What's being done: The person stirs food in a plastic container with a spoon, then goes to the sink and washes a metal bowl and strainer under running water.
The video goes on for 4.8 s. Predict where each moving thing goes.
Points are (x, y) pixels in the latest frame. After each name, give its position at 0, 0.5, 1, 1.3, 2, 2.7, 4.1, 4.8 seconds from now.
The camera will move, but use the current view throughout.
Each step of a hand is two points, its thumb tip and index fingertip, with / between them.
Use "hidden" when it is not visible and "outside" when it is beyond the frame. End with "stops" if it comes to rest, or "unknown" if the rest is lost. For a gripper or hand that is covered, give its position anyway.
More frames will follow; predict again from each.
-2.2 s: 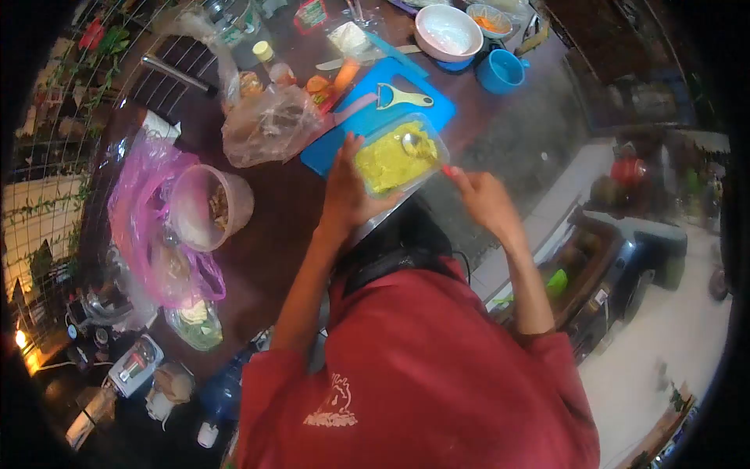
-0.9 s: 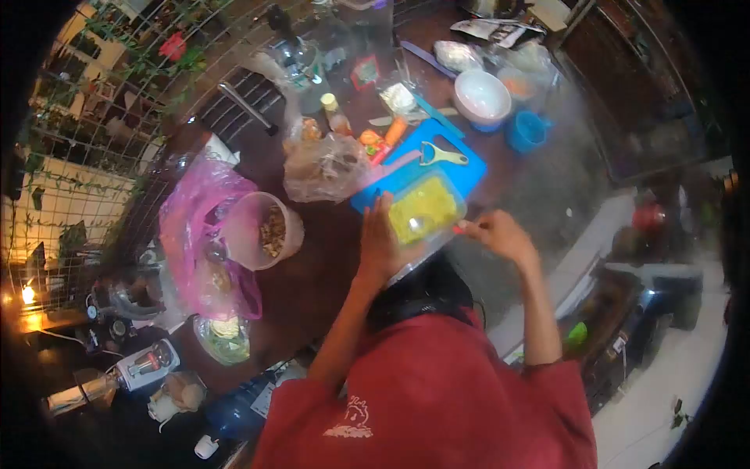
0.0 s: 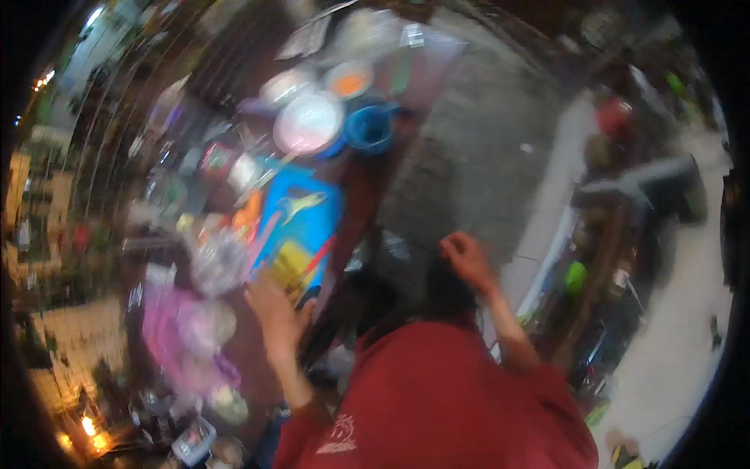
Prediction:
left hand: (310, 302)/(266, 267) (532, 242)/(515, 200) (526, 144)/(505, 120) (558, 59)/(549, 42) (606, 67)/(593, 56) (656, 110)/(659, 115) (661, 162)/(658, 167) (666, 162)/(663, 165)
right hand: (443, 243)/(443, 244) (566, 210)/(558, 213) (583, 196)/(574, 202) (607, 142)/(599, 145) (634, 125)/(629, 127) (641, 129)/(638, 128) (657, 166)/(654, 168) (653, 161)/(651, 166)

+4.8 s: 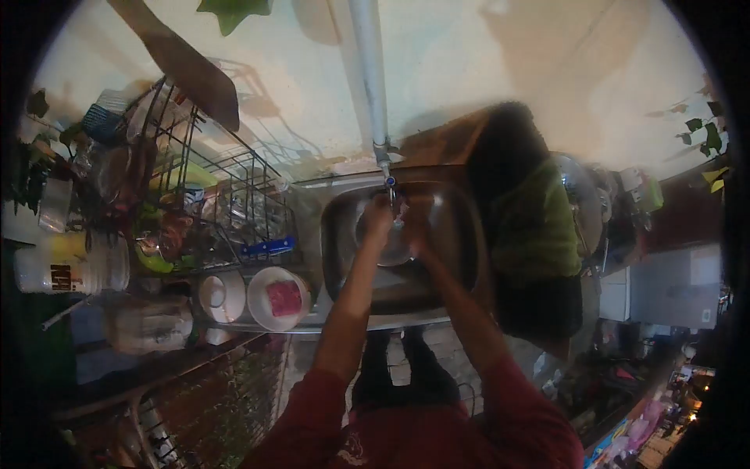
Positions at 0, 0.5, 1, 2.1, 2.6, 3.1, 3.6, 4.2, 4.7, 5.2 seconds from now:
shiny metal bowl: (389, 232) (390, 234) (391, 230) (372, 242) (376, 241) (360, 264) (359, 275) (357, 248) (368, 232) (357, 255)
dark saucepan with black handle: (400, 238) (400, 238) (400, 238) (400, 238) (400, 238) (400, 238) (399, 233) (425, 240) (436, 230) (436, 230)
left hand: (390, 193)/(399, 198) (403, 199)/(389, 196) (377, 193)/(377, 189) (368, 191)/(378, 184) (383, 236)/(364, 218) (360, 290)/(356, 289) (335, 284)/(327, 292) (355, 268)/(347, 265) (362, 250)/(359, 245) (348, 272)/(343, 281)
right hand: (397, 219)/(400, 214) (399, 248)/(409, 243) (405, 243)/(419, 229) (400, 273)/(389, 248) (404, 265)/(397, 247) (397, 269)/(402, 252) (417, 277)/(417, 267) (462, 275)/(471, 260) (447, 275)/(459, 260) (451, 255)/(458, 238)

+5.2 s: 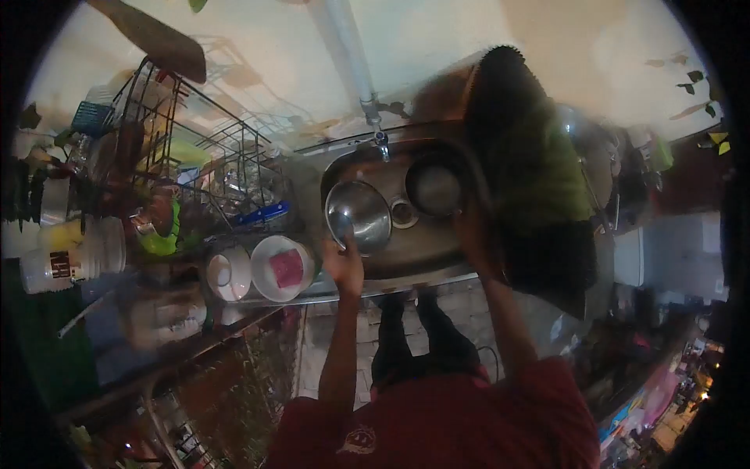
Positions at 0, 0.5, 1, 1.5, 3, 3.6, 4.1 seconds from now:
shiny metal bowl: (357, 217) (368, 229) (385, 223) (383, 224) (385, 222) (369, 233) (385, 237)
dark saucepan with black handle: (437, 185) (421, 193) stops
metal tap handle: (380, 137) (382, 148) (386, 163) (374, 173) (373, 186) (379, 138) (379, 138)
left hand: (349, 235)/(345, 244) (361, 252)/(353, 258) (375, 242)/(366, 232) (376, 248)/(370, 243) (377, 253)/(374, 244) (368, 262)/(355, 252) (375, 259)/(364, 253)
right hand: (455, 210)/(461, 192) (363, 181)/(365, 160) (389, 193)/(380, 153) (381, 200)/(367, 167) (376, 216)/(359, 187) (359, 232)/(365, 224) (377, 242)/(371, 231)

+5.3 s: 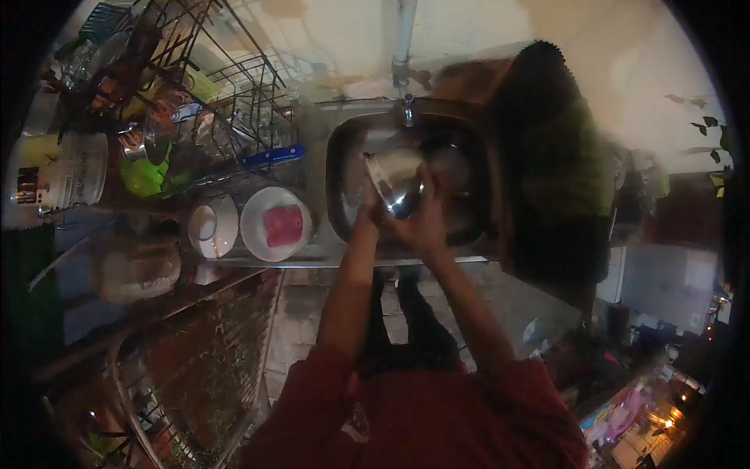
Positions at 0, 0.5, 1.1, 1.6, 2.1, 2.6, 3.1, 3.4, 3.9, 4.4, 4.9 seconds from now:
shiny metal bowl: (396, 182) (397, 183) (377, 166) (438, 155) (438, 161) stops
dark saucepan with black handle: (446, 168) (446, 168) (442, 167) (440, 178) (438, 186) stops
metal tap handle: (408, 101) (408, 101) (408, 101) (408, 101) (408, 101) (417, 105) (428, 108) stops
left hand: (368, 159)/(403, 158) (359, 170)/(372, 167) (371, 189)/(376, 193) (439, 174)/(437, 180) (366, 137)/(366, 133) (411, 113)/(407, 110) (421, 145)/(410, 144) (441, 154)/(425, 132) (449, 185)/(430, 154) (496, 173)/(487, 143) (612, 118)/(604, 98)
right hand: (384, 212)/(427, 167) (393, 206)/(429, 168) (453, 212)/(459, 190) (443, 209)/(453, 191) (453, 204)/(457, 190) (408, 113)/(394, 114) (400, 131)/(385, 135) (415, 140)/(399, 144) (423, 186)/(426, 160) (476, 260)/(469, 224) (553, 139)/(582, 119)

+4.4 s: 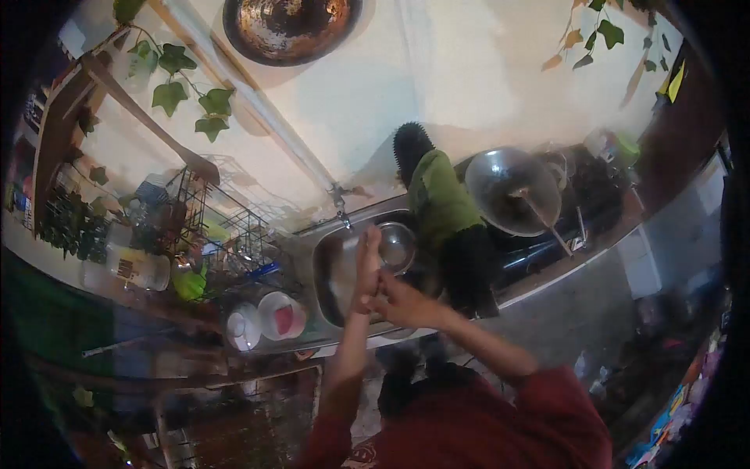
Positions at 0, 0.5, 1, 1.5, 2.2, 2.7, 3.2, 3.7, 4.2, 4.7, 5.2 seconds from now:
left hand: (374, 242)/(372, 225) (406, 163)/(406, 151) (464, 195)/(466, 183) (462, 197)/(464, 191) (469, 214)/(476, 205) (412, 387)/(418, 379) outside unknown
right hand: (366, 300)/(372, 281) (424, 196)/(442, 165) (521, 215)/(519, 204) (570, 336)/(558, 343) (555, 349)/(545, 352) (563, 414)/(549, 419) unknown

